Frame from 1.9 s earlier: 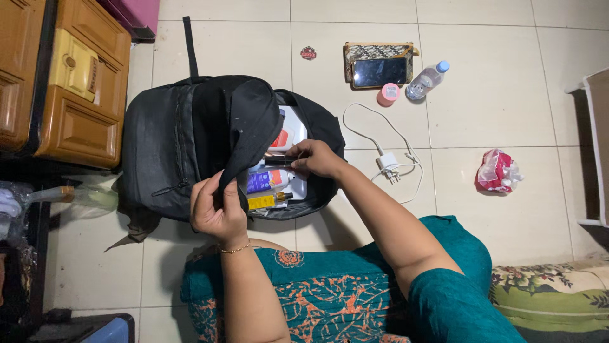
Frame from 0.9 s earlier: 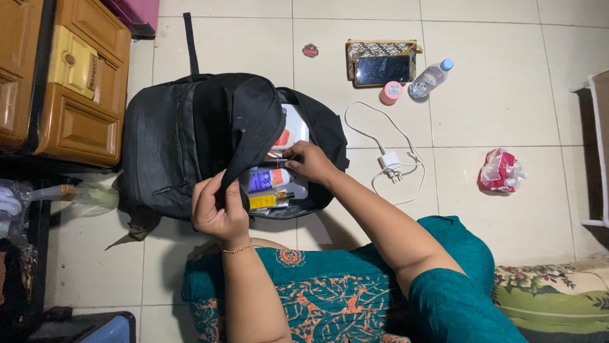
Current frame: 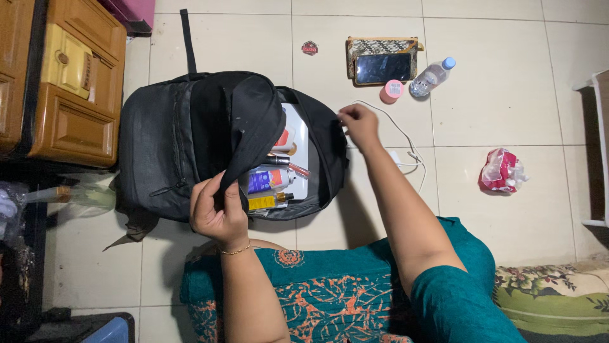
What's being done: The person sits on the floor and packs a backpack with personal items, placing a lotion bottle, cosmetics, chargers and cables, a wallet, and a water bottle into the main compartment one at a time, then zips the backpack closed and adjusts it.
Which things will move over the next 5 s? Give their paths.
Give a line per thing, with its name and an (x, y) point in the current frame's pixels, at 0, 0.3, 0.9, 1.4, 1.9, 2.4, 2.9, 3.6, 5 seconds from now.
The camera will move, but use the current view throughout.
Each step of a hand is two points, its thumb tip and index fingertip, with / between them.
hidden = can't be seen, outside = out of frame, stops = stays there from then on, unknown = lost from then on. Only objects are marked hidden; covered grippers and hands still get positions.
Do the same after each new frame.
small pink jar: (392, 91) (392, 91) (392, 84) (391, 83) (393, 91) (374, 103) (357, 112) (327, 131) (282, 145)
right hand: (341, 116)/(341, 115) (376, 110)/(383, 102) (383, 89)/(409, 77) (383, 88)/(408, 74) (382, 95)/(407, 81) (381, 103)/(378, 96) (372, 103)/(359, 106) (330, 141)/(332, 118) (291, 145)/(290, 134)

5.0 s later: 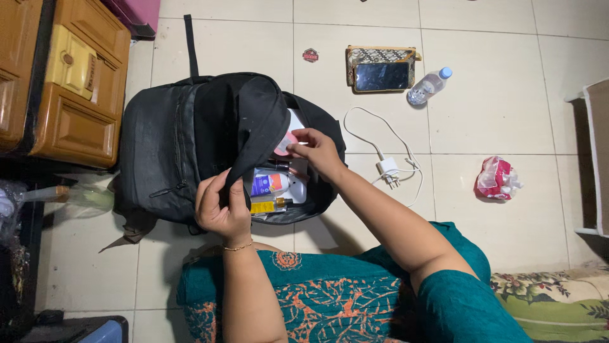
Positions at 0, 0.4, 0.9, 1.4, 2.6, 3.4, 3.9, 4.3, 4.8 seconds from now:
small pink jar: (285, 144) (281, 148) (279, 150) (281, 148) (275, 156) stops
white charger with cable: (387, 167) (387, 167) (387, 167) (387, 167) (387, 167) (387, 167) (388, 169) (388, 161) (391, 131)
left hand: (238, 175)/(232, 171) (239, 176)/(233, 171) (239, 175)/(233, 170) (239, 175)/(233, 170) (237, 175)/(230, 170) (235, 177)/(229, 172) (233, 178)/(227, 173) (226, 179)/(220, 174) (223, 179)/(217, 174)
right hand: (293, 146)/(292, 135) (283, 150)/(284, 141) (279, 153)/(280, 146) (279, 154)/(285, 153) (403, 136)/(402, 131) (410, 169)/(417, 167) (375, 172)/(396, 154) (389, 161)/(391, 147) (388, 140)/(388, 113)

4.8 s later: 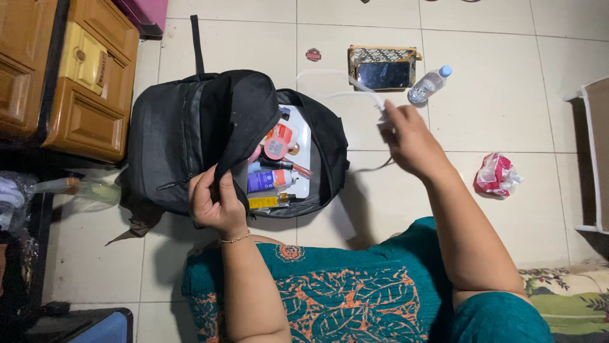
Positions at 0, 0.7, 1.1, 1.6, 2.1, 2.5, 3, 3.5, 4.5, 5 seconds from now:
black backpack: (234, 145) (233, 144) (231, 144) (230, 144) (230, 144) (232, 144) (237, 140) (239, 131) stops
white charger with cable: (384, 116) (299, 174) (274, 148) (267, 163) (258, 168) (272, 168) (307, 162) stops
black smartphone: (383, 75) (383, 75) (383, 75) (383, 75) (383, 75) (383, 75) (383, 75) (383, 75) (375, 72) (350, 87)
left hand: (225, 171)/(219, 166) (229, 171)/(223, 166) (229, 171)/(222, 166) (230, 171)/(224, 166) (233, 169)/(226, 164) (249, 167)/(243, 160) (244, 164)/(240, 160) stops
right hand: (386, 133)/(385, 106) (297, 152)/(293, 123) (267, 136)/(273, 118) (270, 155)/(280, 126) (264, 153)/(268, 139) (292, 151)/(288, 138) (344, 123)/(346, 118) (383, 105)/(387, 94) (377, 96)/(393, 64) (345, 113)/(368, 79)

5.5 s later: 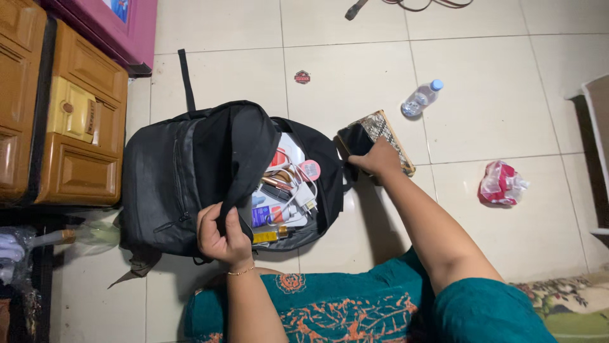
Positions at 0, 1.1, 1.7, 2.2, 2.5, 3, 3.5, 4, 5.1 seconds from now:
black smartphone: (360, 143) (363, 147) (362, 147) (333, 154) (295, 173) (277, 184) (278, 194) stops
patterned wallet pouch: (381, 141) (390, 159) (390, 159) (390, 159) (390, 159) (390, 159) (390, 159) (381, 150) (380, 151)
right hand: (350, 160)/(380, 145) (336, 161)/(374, 130) (342, 157)/(370, 132) (338, 167)/(342, 141) (308, 182)/(308, 153) (290, 195)/(290, 166) (285, 199)/(287, 177) (386, 149)/(408, 137) (380, 169)/(403, 167)

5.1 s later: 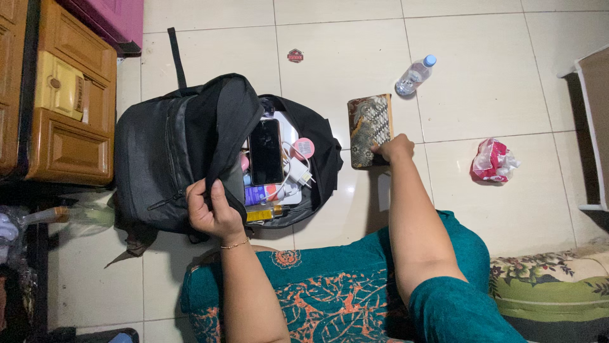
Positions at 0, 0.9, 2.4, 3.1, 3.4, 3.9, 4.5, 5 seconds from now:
patterned wallet pouch: (370, 131) (349, 99) (285, 143) (257, 159) (253, 164) stops
right hand: (371, 149)/(393, 148) (370, 118)/(369, 117) (309, 147)/(310, 147) (270, 167)/(274, 151) (262, 176)/(261, 146) (270, 154)/(272, 145) (384, 86)/(398, 76) (422, 82)/(436, 45)

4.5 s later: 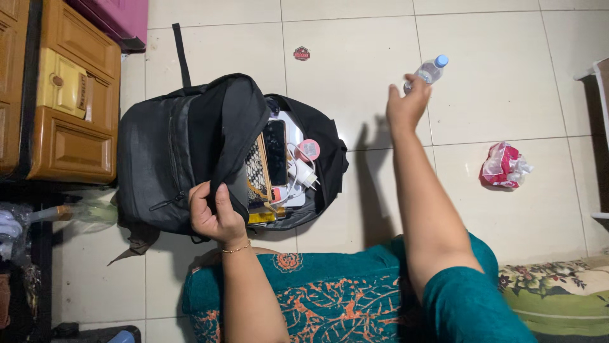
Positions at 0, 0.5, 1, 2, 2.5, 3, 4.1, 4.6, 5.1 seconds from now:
black backpack: (228, 155) (230, 154) (228, 153) (224, 159) (223, 162) stops
water bottle with blue cap: (425, 75) (425, 75) (423, 81) (380, 104) (348, 136) (319, 177) (298, 193) (286, 141) hidden
left hand: (220, 186)/(219, 183) (220, 184)/(219, 183) (220, 183)/(219, 182) (219, 186)/(218, 184) (218, 187)/(218, 185) (219, 188)/(218, 185) (218, 187)/(217, 185) (222, 187)/(219, 185) (235, 189)/(229, 189)
right hand: (393, 87)/(408, 77) (433, 83)/(449, 46) (433, 80)/(438, 69) (399, 86)/(410, 84) (370, 108)/(376, 104) (328, 145)/(333, 139) (308, 172)/(318, 161) (313, 142)/(320, 133) (250, 200)/(245, 186)

